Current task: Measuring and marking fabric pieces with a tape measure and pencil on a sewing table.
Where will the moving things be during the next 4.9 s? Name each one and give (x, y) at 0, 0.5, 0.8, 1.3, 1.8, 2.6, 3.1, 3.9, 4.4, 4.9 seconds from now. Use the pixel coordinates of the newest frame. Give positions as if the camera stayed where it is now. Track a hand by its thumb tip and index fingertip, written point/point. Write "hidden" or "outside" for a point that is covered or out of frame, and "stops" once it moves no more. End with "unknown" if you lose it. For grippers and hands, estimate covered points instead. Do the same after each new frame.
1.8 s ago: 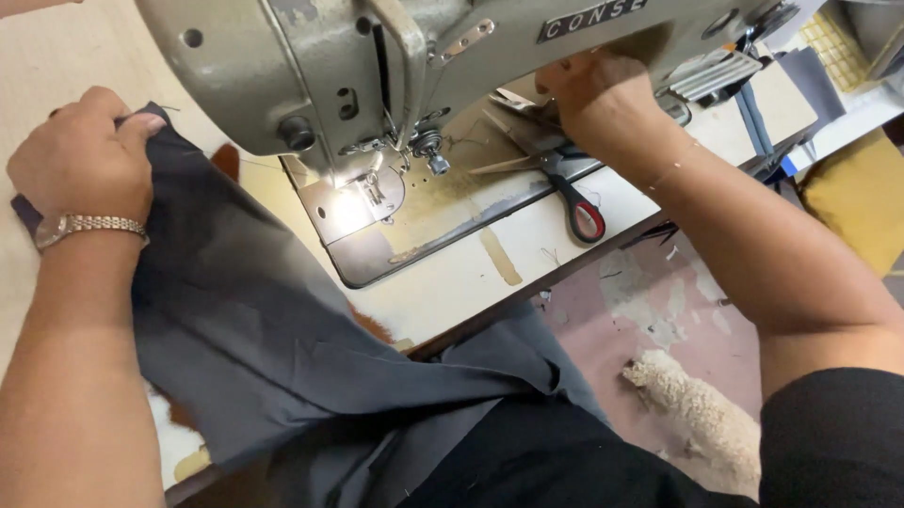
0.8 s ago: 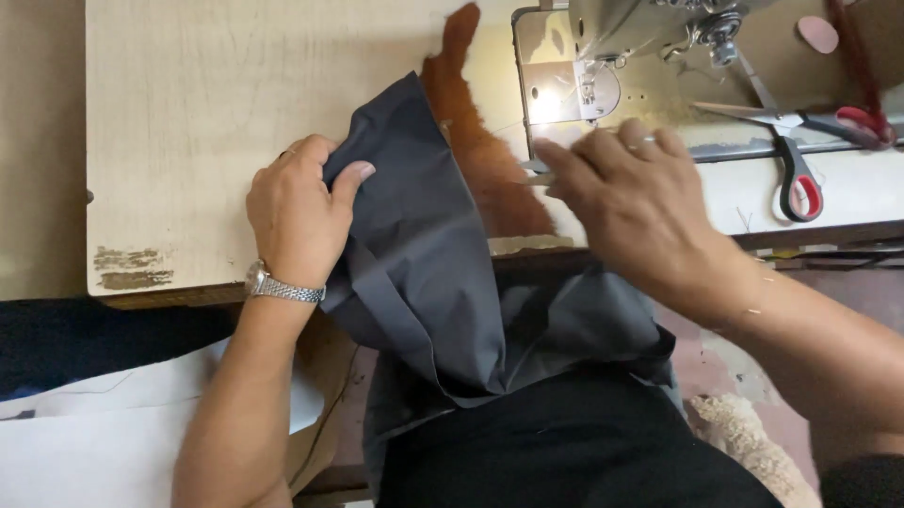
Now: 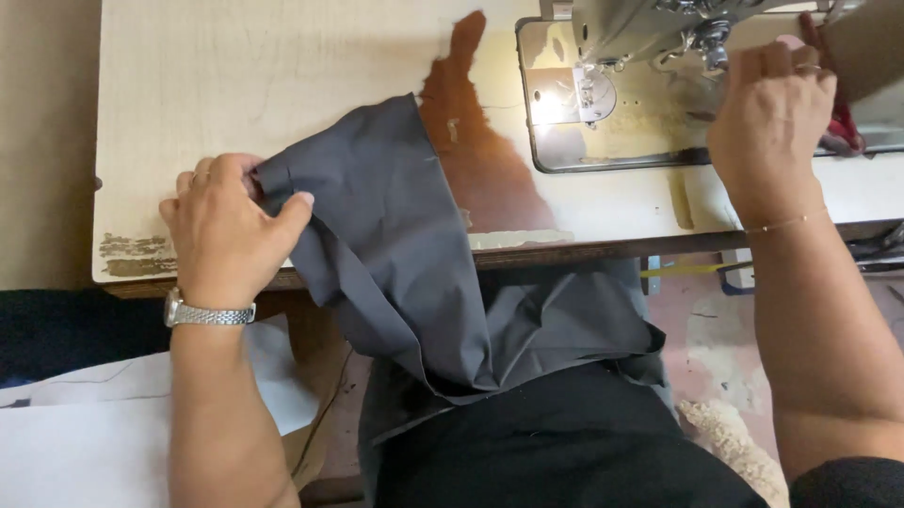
gray fabric piece: (395, 240) (537, 249) (629, 260) (594, 227) (579, 221) (583, 208) (576, 208) (578, 194) stops
metal thread snips with finger ring: (671, 106) (742, 71) stops
left hand: (302, 200)/(259, 169) (479, 270)/(486, 259) (419, 275)/(424, 284) (568, 221)/(578, 189) (578, 214)/(602, 138) (600, 207)/(585, 115) (587, 235)/(604, 136) (595, 213)/(610, 119) (593, 226)/(590, 116) (595, 223)/(589, 111)
right hand: (738, 90)/(750, 61) (546, 262)/(538, 264) (844, 225)/(832, 257) (726, 215)/(729, 200) (602, 185)/(614, 125) (640, 99)/(656, 117) (585, 202)/(610, 121) (609, 171)/(610, 89) (611, 187)/(609, 118) (612, 177)/(610, 111)

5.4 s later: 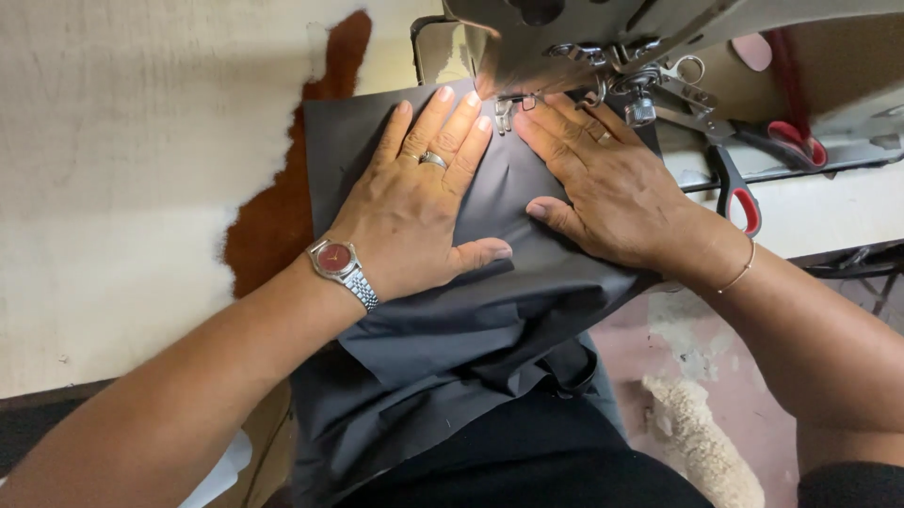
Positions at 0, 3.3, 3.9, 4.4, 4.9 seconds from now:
gray fabric piece: (487, 233) (518, 214) (517, 292) (510, 279) (505, 288)
metal thread snips with finger ring: (684, 89) (684, 89) (658, 121) (640, 145) (529, 214)
left hand: (510, 251)/(488, 121) (563, 272)/(539, 292) (517, 191)/(508, 168) (546, 177)/(550, 186) (538, 177)/(540, 180)

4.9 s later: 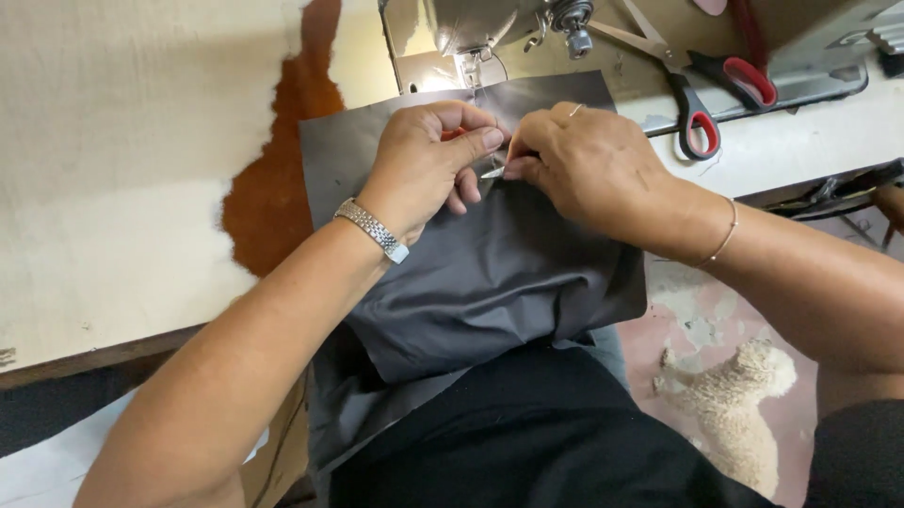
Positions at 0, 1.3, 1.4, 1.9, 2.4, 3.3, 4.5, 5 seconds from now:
gray fabric piece: (480, 240) (484, 243) (485, 243) (481, 247) (477, 237) (470, 307) (481, 297) (614, 308)
metal thread snips with finger ring: (497, 171) (507, 126) (511, 131) (505, 178) (504, 184) (501, 196) (532, 175) (580, 131)
left hand: (500, 132)/(503, 136) (489, 137)/(477, 111) (508, 135)/(492, 38) (466, 149)/(488, 88) (477, 148)/(450, 102) (486, 267)/(485, 272) (428, 201)/(406, 144) (472, 383)/(462, 373)
right hand: (510, 168)/(523, 152) (493, 127)/(503, 118) (500, 129)/(513, 122) (488, 168)/(518, 163) (533, 47)/(589, 38) (515, 179)/(503, 167) (538, 191)/(555, 155) (697, 352)/(678, 339)

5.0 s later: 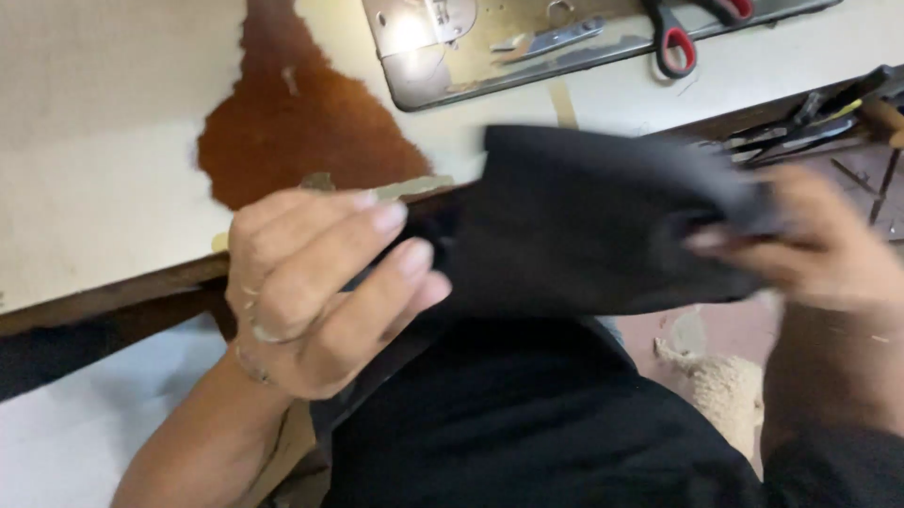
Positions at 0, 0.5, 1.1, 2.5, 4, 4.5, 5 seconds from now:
gray fabric piece: (360, 384) (414, 284) (391, 323) (352, 379) outside (504, 489) (513, 457)
left hand: (439, 267)/(427, 251) (374, 328)/(368, 325) (317, 338)/(296, 292) (249, 391)/(252, 343) (502, 373)/(465, 382) (457, 347)/(415, 359) (477, 348)/(412, 368)

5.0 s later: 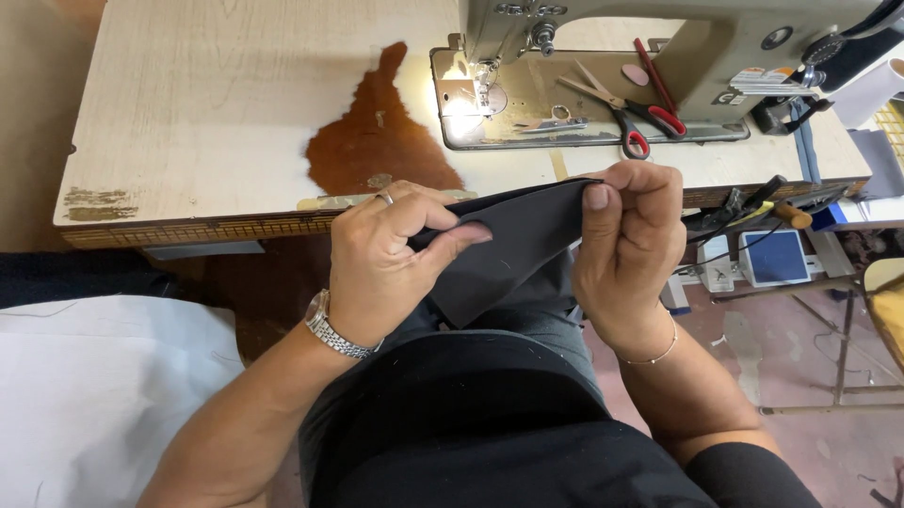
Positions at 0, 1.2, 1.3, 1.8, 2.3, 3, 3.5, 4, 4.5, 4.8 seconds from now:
gray fabric piece: (508, 247) (504, 250) (498, 243) (369, 223) (430, 227) (432, 198) (435, 207) (435, 195) stops
pink oval tailor's chalk: (636, 75) (636, 75) (636, 75) (636, 75) (636, 75) (636, 75) (607, 79) (574, 85) (535, 91) (525, 91)
left hand: (489, 232)/(449, 232) (529, 168)/(497, 145) (520, 151)/(487, 131) (396, 8)/(386, 25) (479, 127)/(465, 126) (466, 105)/(478, 105) (484, 190)/(487, 113) (484, 182)/(488, 106) (483, 185)/(487, 118) (478, 192)/(486, 140)
right hand: (606, 186)/(609, 182) (489, 203)/(522, 178) (499, 195)/(545, 204) (452, 320)/(449, 323) (510, 154)/(513, 145) (555, 109)/(582, 117) (639, 93)/(633, 85) (619, 70)/(616, 70) (553, 105)/(539, 94) (535, 103)/(530, 96)

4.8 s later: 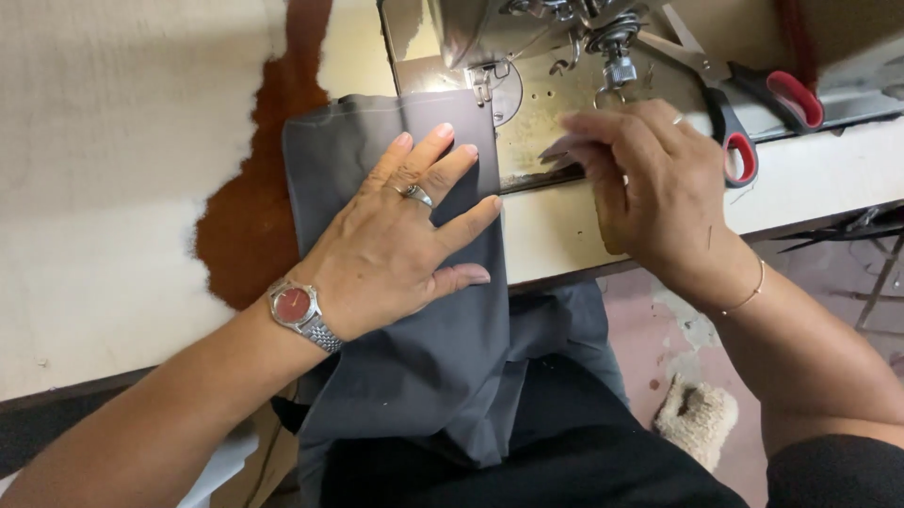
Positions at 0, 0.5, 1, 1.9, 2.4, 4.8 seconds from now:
pink oval tailor's chalk: (565, 145) (543, 159) (483, 182) (751, 27) (763, 28) (763, 28)
left hand: (482, 277)/(492, 201) (484, 277)/(493, 202) (482, 274)/(485, 208) (487, 258)/(494, 176) (486, 261)/(497, 149) (484, 252)/(493, 146)
right hand: (579, 135)/(570, 120) (546, 156)/(547, 149) (493, 177)/(493, 165) (760, 19)/(755, 5) (543, 154)/(532, 148) (794, 199)/(821, 160)

